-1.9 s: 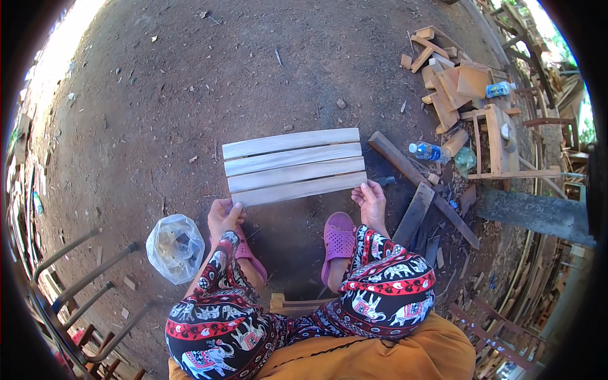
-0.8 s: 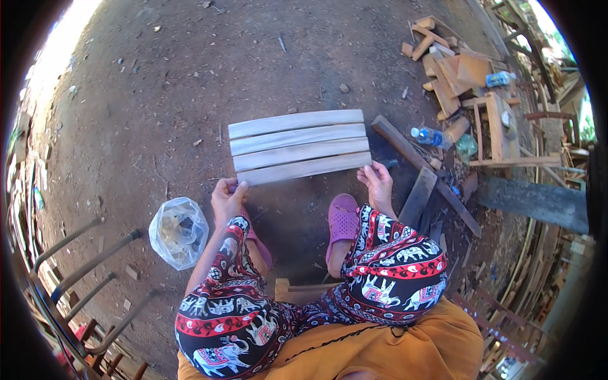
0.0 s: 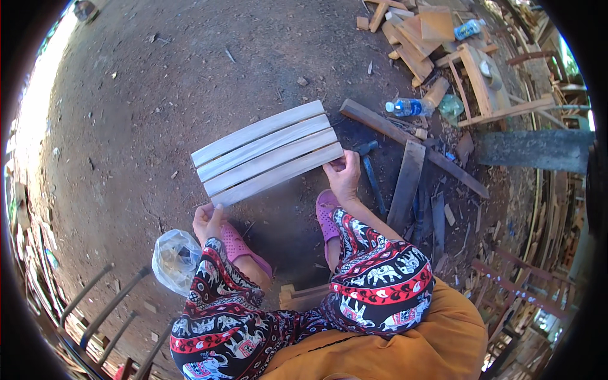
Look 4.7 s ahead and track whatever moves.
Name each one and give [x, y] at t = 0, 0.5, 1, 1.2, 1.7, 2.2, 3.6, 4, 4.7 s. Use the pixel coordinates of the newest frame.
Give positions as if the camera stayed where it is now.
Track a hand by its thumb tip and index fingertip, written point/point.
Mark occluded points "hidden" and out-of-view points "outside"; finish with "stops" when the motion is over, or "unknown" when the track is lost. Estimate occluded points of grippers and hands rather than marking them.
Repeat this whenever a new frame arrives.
pale wooden slat: [278, 176] [279, 175] [277, 176] [277, 177] [278, 176] [280, 175] [290, 164] [290, 166] [307, 154]
left hand: [219, 204]/[215, 205] [214, 205]/[212, 207] [214, 206]/[212, 207] [214, 206]/[212, 208] [215, 206]/[213, 207] [224, 203]/[222, 203] [231, 196]/[232, 190] [230, 201]/[233, 193] [241, 214]/[229, 207]
right hand: [323, 162]/[338, 151] [322, 162]/[337, 155] [322, 161]/[336, 157] [323, 163]/[336, 156] [335, 160]/[341, 149] [344, 155]/[346, 147] [361, 141]/[360, 136] stops

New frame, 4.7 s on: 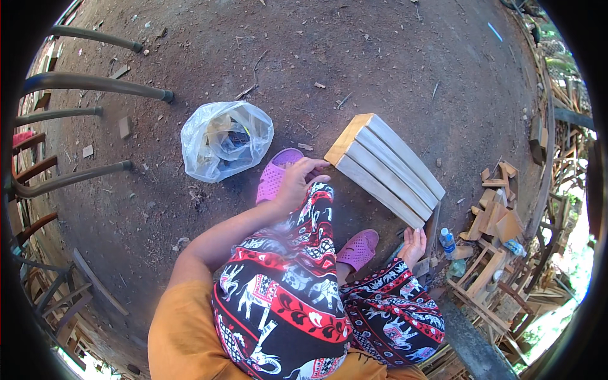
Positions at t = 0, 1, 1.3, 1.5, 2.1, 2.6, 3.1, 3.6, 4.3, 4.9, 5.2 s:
pale wooden slat: [382, 194] [375, 196] [369, 192] [368, 193] [363, 189] [370, 195] stops
pale streaked wooden slat: [400, 167] [400, 167] [400, 167] [400, 167] [400, 167] [400, 167] [400, 167] [394, 171] [395, 170] [364, 81] [361, 79]
pale wooden slat: [391, 180] [391, 180] [391, 180] [391, 180] [391, 180] [391, 180] [391, 180] [385, 182] [385, 181] [360, 95] [358, 93]
left hand: [329, 181]/[327, 165] [323, 170]/[328, 162] [313, 164]/[316, 156] [311, 160]/[315, 154] [296, 152]/[298, 147] [330, 116]/[332, 110] [350, 116]/[350, 107] [338, 127]/[338, 123] [347, 127]/[341, 127] [308, 64]/[304, 71] [350, 117]/[351, 104]
right hand: [418, 230]/[419, 226] [413, 231]/[414, 227] [406, 228]/[409, 223] [405, 230]/[407, 225] [401, 227]/[404, 222] [429, 208]/[428, 202] [432, 200]/[431, 193] [421, 210]/[426, 204] [423, 214]/[427, 205] [415, 107]/[415, 103] [381, 120]/[376, 115]

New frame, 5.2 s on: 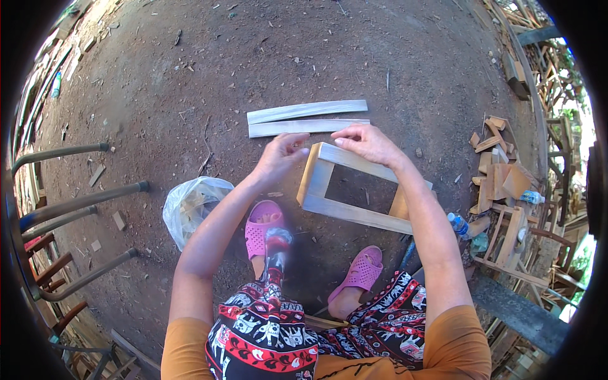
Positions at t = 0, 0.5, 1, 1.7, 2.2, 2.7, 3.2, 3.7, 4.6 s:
pale wooden slat: [361, 216] [361, 216] [361, 216] [344, 207] [345, 205] [344, 207] [345, 209] [353, 210] [357, 211]
left hand: [307, 152]/[306, 136] [325, 167]/[327, 141] [356, 217]/[372, 200] [387, 229]/[405, 219] [384, 225]/[403, 218] [383, 225]/[402, 220] [383, 227]/[402, 220] [373, 239]/[380, 234] [379, 245]/[384, 241]
right hand: [338, 143]/[333, 138] [391, 148]/[388, 140] [412, 244]/[411, 242] [383, 227]/[407, 220] [385, 226]/[405, 218] [386, 228]/[407, 221] [387, 230]/[409, 223] [391, 233]/[410, 226] [395, 237]/[408, 228]

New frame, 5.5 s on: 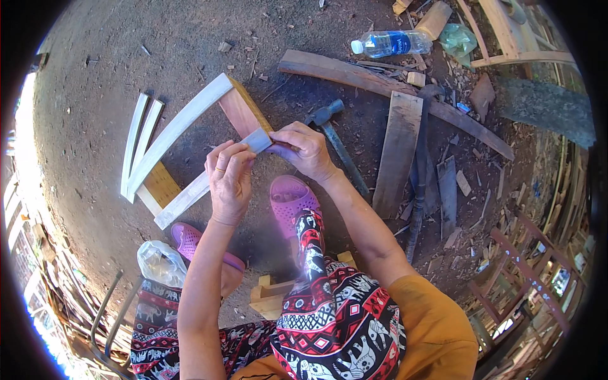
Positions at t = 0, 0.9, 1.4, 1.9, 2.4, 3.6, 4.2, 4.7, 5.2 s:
claw hammer with blue handle: [338, 145] [338, 145] [338, 145] [338, 145] [338, 145] [336, 139] [340, 138] [317, 165] [309, 164]
left hand: [250, 161]/[250, 156] [252, 163]/[253, 157] [248, 162]/[250, 157] [248, 159]/[248, 154] [248, 158]/[248, 154] [255, 146]/[253, 142] [257, 144]/[254, 139] [262, 142]/[259, 137] [264, 141]/[261, 134]
right hand: [271, 150]/[272, 135] [273, 150]/[274, 137] [273, 150]/[273, 136] [274, 151]/[273, 136] [272, 150]/[274, 136] [329, 152]/[344, 136] [336, 140]/[345, 138] [310, 174]/[316, 164] [304, 174]/[309, 157]

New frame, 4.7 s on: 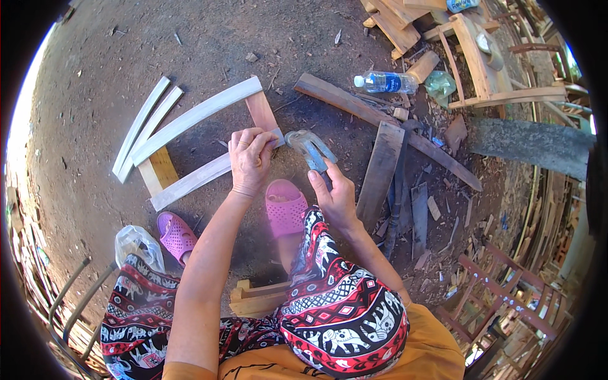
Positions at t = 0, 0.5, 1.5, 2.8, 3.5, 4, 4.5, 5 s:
claw hammer with blue handle: [320, 165] [313, 162] [319, 164] [335, 155] [328, 151] [336, 147] [308, 150] [314, 139]
left hand: [272, 143]/[271, 137] [273, 142]/[274, 135] [274, 142]/[275, 135] [262, 145]/[259, 136] [255, 142]/[249, 136] [265, 141]/[255, 142] [272, 139]/[262, 140] [273, 134]/[263, 135]
right hand: [312, 173]/[316, 167] [308, 171]/[313, 159] [314, 173]/[317, 154] [277, 146]/[275, 131] [319, 156]/[331, 146] [329, 148]/[331, 139] [301, 152]/[301, 138] [303, 142]/[307, 136]

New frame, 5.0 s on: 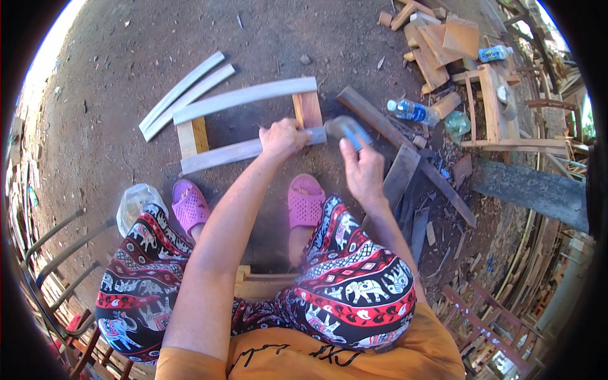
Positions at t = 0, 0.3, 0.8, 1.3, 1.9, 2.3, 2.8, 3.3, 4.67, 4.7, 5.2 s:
pale wooden slat: [250, 149] [251, 148] [248, 149] [240, 150] [233, 152] [231, 148] [236, 150] [234, 151] [244, 149] stops
claw hammer with blue handle: [355, 142] [347, 148] [353, 148] [352, 155] [335, 149] [344, 154] [331, 161] [332, 160] [337, 149] stops
left hand: [310, 131]/[298, 131] [310, 134]/[300, 134] [304, 133]/[297, 133] [300, 136]/[293, 135] [292, 135]/[286, 140] [289, 134]/[284, 136] [290, 133]/[284, 135] [289, 135]/[282, 136] [297, 135]/[288, 135] stops
right hand: [345, 142]/[347, 138] [339, 146]/[339, 138] [344, 150]/[342, 138] [339, 147]/[341, 146] [317, 144]/[316, 137] [327, 146]/[325, 137] [311, 154]/[313, 135] [312, 147]/[310, 138] [317, 138]/[314, 130] stops

